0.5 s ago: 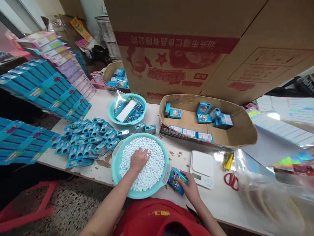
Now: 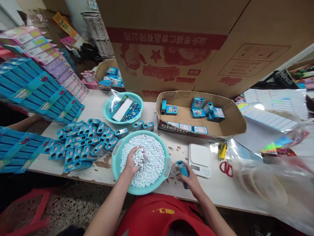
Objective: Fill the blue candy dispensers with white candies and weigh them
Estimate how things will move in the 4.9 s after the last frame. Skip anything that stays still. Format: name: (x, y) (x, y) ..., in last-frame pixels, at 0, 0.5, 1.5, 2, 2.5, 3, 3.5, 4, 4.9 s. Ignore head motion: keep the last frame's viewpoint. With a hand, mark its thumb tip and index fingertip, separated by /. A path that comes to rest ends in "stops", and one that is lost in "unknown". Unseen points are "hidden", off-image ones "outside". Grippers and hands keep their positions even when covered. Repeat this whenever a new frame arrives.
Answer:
blue candy dispenser: (183, 172) (167, 161) (153, 157) (154, 157) (154, 158) (154, 158) (166, 164) (162, 158) (151, 160)
left hand: (139, 146)/(141, 146) (141, 145)/(142, 147) (144, 138)/(144, 142) (145, 138)/(145, 143) (147, 139)/(148, 145) (146, 140)/(150, 147) (147, 140)/(148, 141) (152, 151)/(150, 154) (141, 139)/(141, 144)
right hand: (179, 174)/(181, 162) (163, 167)/(166, 160) (150, 160)/(152, 152) (151, 160)/(153, 153) (151, 160)/(153, 153) (151, 161)/(153, 153) (164, 168)/(167, 158) (161, 162)/(164, 155) (149, 162)/(151, 155)

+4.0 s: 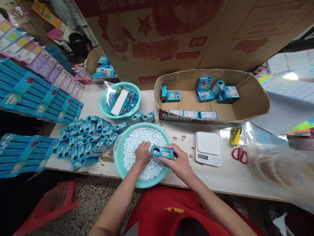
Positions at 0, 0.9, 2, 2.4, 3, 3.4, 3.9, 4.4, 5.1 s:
blue candy dispenser: (162, 153) (153, 155) (154, 154) (157, 151) (213, 140) stops
blue candy dispenser: (218, 88) (218, 88) (218, 88) (218, 88) (218, 88) (220, 84) (240, 86) (168, 148) (154, 148)
left hand: (153, 145)/(152, 147) (136, 136)/(138, 140) (141, 134)/(139, 137) (135, 131)/(135, 136) (149, 139)/(143, 137) (144, 149)/(148, 143) (146, 137)/(143, 137) (140, 135)/(141, 138) (138, 131)/(139, 136)
right hand: (160, 158)/(164, 150) (149, 158)/(150, 151) (150, 157)/(151, 148) (157, 156)/(160, 146) (220, 134)/(225, 130) (217, 84)/(224, 81) (244, 87)/(252, 82) (165, 152)/(168, 144) (151, 153)/(152, 144)

